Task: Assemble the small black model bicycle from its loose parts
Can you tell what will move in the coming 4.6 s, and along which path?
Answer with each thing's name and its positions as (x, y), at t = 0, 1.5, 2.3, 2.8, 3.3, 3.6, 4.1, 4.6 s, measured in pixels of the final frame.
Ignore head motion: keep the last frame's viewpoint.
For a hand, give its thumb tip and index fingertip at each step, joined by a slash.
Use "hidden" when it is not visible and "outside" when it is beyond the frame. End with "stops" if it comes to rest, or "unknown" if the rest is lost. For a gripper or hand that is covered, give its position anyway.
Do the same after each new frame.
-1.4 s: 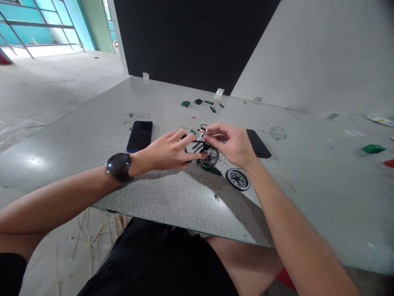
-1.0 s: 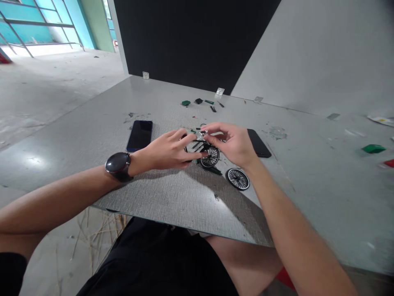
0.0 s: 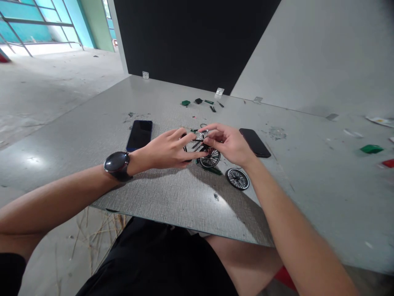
small black model bicycle: (198, 146) (195, 144) (192, 137) (192, 139) (191, 136) (189, 137) (189, 138) (192, 133)
left hand: (188, 158)/(207, 153) (186, 153)/(201, 148) (187, 148)/(195, 138) (189, 153)/(193, 137) (191, 150)/(192, 113) (192, 149)/(197, 116) (191, 148)/(199, 120) (188, 135)/(184, 120)
right hand: (203, 139)/(199, 132) (198, 141)/(197, 129) (200, 140)/(203, 120) (198, 139)/(201, 124) (202, 134)/(205, 122) (199, 135)/(197, 129) (198, 137)/(197, 132) (203, 131)/(202, 128)

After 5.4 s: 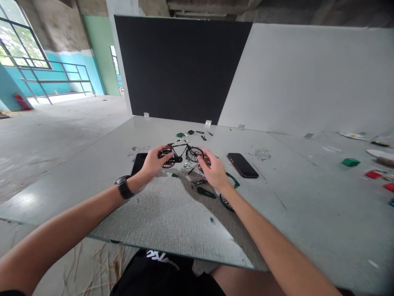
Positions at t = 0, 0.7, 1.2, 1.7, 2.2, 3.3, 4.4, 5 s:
left hand: (174, 153)/(172, 149) (174, 152)/(172, 148) (174, 153)/(172, 149) (176, 153)/(173, 150) (173, 152)/(171, 149) (176, 154)/(173, 151) (179, 156)/(179, 158) (177, 156)/(176, 158)
right hand: (198, 156)/(195, 152) (196, 157)/(199, 160) (201, 153)/(202, 155) (192, 158)/(194, 161) (198, 154)/(201, 159) (196, 156)/(196, 156) (194, 156)/(195, 157) (188, 163)/(188, 157)

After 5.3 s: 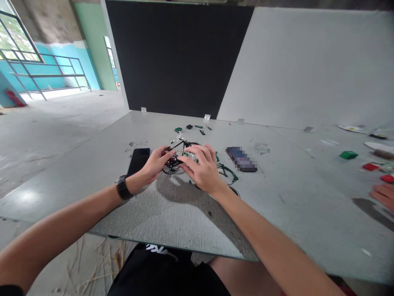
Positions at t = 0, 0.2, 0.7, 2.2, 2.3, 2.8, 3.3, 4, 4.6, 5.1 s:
left hand: (177, 151)/(175, 153) (178, 152)/(177, 155) (179, 153)/(178, 158) (182, 154)/(182, 159) (180, 153)/(181, 158) (182, 155)/(180, 163) (179, 153)/(177, 161) (179, 152)/(177, 161) (178, 150)/(177, 159) (181, 154)/(179, 162)
right hand: (182, 163)/(180, 159) (183, 163)/(179, 161) (186, 160)/(184, 160) (189, 160)/(188, 162) (187, 162)/(187, 163) (184, 160)/(186, 165) (183, 166)/(186, 172) (182, 166)/(186, 173) (183, 165)/(185, 169) (186, 161)/(188, 165)

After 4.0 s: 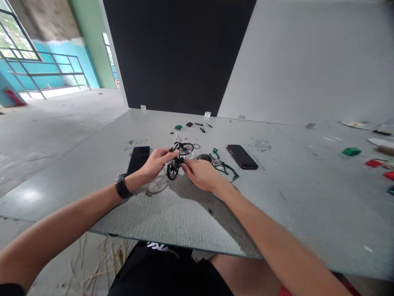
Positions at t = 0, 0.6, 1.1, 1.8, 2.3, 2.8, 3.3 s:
small black model bicycle: (178, 157) (178, 156) (179, 158) (180, 160) (180, 159) (178, 151) (173, 143)
left hand: (180, 150)/(177, 159) (179, 148)/(177, 157) (182, 151)/(180, 160) (183, 153)/(182, 161) (185, 153)/(183, 163) (184, 150)/(182, 155) (174, 138)/(175, 142)
right hand: (182, 164)/(186, 171) (183, 163)/(186, 166) (186, 158)/(188, 163) (185, 158)/(189, 165) (184, 159)/(187, 166) (192, 155)/(195, 163) (189, 159)/(190, 158)

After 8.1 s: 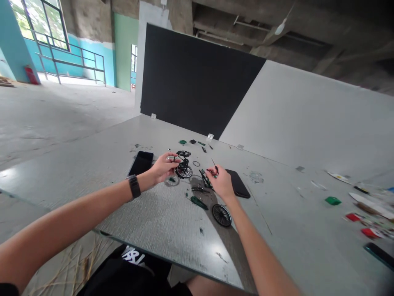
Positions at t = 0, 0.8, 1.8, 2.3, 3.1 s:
small red and black screwdriver: (215, 169) (203, 174) (205, 170) (207, 171) (210, 171)
right hand: (206, 172)/(216, 175) (201, 174)/(203, 179) (194, 171)/(206, 177) (194, 170)/(205, 177) (196, 169)/(207, 177)

